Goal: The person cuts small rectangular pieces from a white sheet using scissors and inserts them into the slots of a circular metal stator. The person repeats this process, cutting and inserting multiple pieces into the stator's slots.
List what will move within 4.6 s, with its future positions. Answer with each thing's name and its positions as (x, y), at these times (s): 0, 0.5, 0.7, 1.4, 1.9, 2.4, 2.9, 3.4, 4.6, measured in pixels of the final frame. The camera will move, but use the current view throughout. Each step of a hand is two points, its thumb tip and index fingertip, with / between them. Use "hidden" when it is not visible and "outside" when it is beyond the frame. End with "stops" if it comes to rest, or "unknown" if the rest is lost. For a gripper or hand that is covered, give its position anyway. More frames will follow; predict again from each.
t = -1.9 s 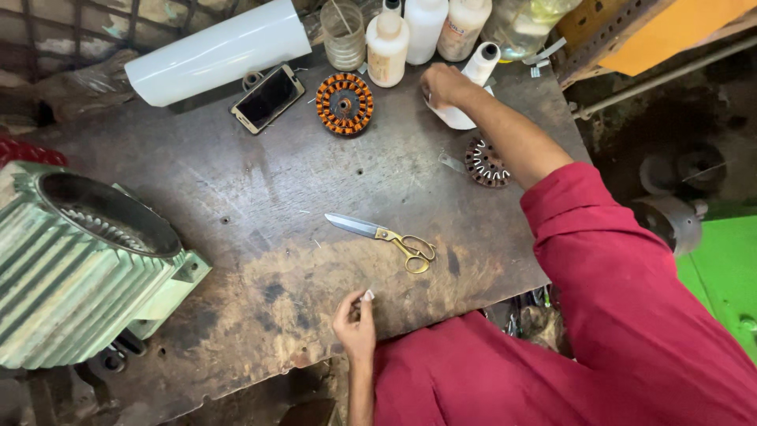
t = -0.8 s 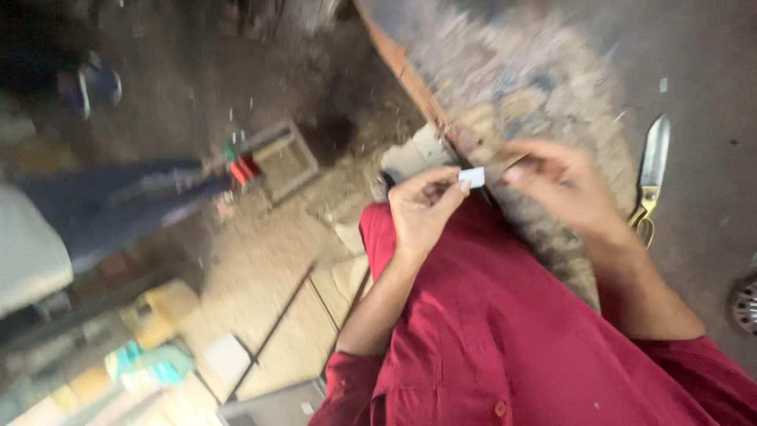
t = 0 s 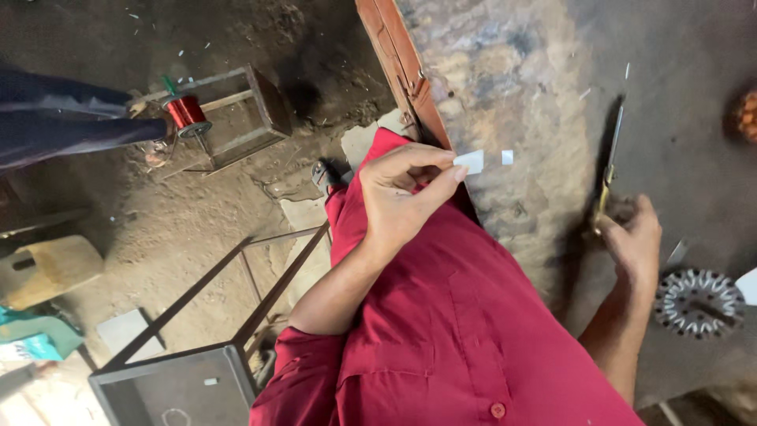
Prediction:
gold-handled scissors: (608, 178) (532, 185) (490, 201) (481, 193) (465, 187) (458, 85) (496, 64) (494, 136) (452, 199)
small white rectangular piece: (470, 162) (469, 135) (467, 129) (459, 126) (433, 127) (424, 182) (425, 161) (418, 152) (405, 130)
left hand: (458, 171)/(452, 156) (455, 145)/(450, 135) (451, 139)/(447, 127) (447, 136)/(442, 126) (424, 136)/(418, 126) (413, 181)/(422, 143) (419, 177)/(412, 156) (411, 163)/(400, 143) (397, 142)/(387, 128)
right hand: (597, 213)/(609, 204) (558, 246)/(521, 222) (515, 256)/(486, 234) (493, 252)/(481, 229) (464, 234)/(472, 231) (445, 180)/(449, 152) (441, 160)/(455, 137) (490, 198)/(474, 188) (461, 257)/(454, 233)

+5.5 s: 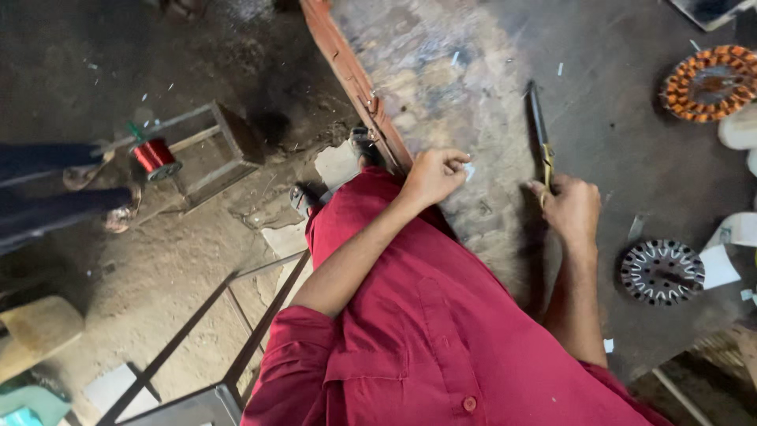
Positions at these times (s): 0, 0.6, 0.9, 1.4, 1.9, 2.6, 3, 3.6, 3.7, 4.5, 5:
gold-handled scissors: (546, 154) (543, 169) stops
small white rectangular piece: (467, 170) (450, 152) (438, 145) (456, 152) (433, 148) outside outside (359, 20) (375, 1) hidden hidden
small white rectangular piece: hidden (506, 148) (582, 200) (641, 294) (629, 319) (611, 359) stops
rolled white plastic sheet: hidden hidden hidden hidden hidden hidden outside hidden hidden (486, 83) (506, 48)
left hand: (461, 171)/(465, 159) (444, 154)/(451, 143) (436, 148)/(438, 137) (453, 148)/(456, 139) (432, 147)/(434, 139) outside outside (363, 51)/(358, 7) (390, 77)/(379, 14) (365, 130)/(362, 107) (356, 116)/(355, 95)
right hand: (527, 183)/(547, 191) (493, 180)/(496, 163) (537, 226)/(558, 209) (596, 289)/(617, 292) (594, 311)/(603, 312) (659, 134)/(672, 131) outside outside outside outside outside

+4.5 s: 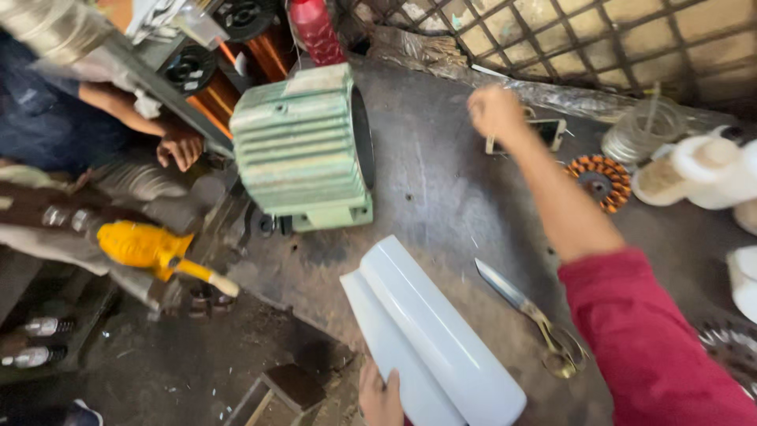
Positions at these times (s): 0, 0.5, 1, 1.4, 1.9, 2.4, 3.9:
small white rectangular piece: hidden hidden (372, 394) outside outside outside hidden
rolled white plastic sheet: (432, 337) (437, 282) outside outside outside outside (422, 392)
long narrow white strip: (487, 72) (494, 49) (429, 317) outside outside (593, 315) hidden
left hand: (393, 370)/(382, 352) (382, 360)/(373, 342) (379, 408)/(365, 396) outside outside outside (450, 373)/(450, 363)
right hand: (472, 112)/(469, 112) (495, 27)/(496, 10) (453, 338)/(437, 296) outside outside (633, 337)/(622, 320) (484, 404)/(485, 350)

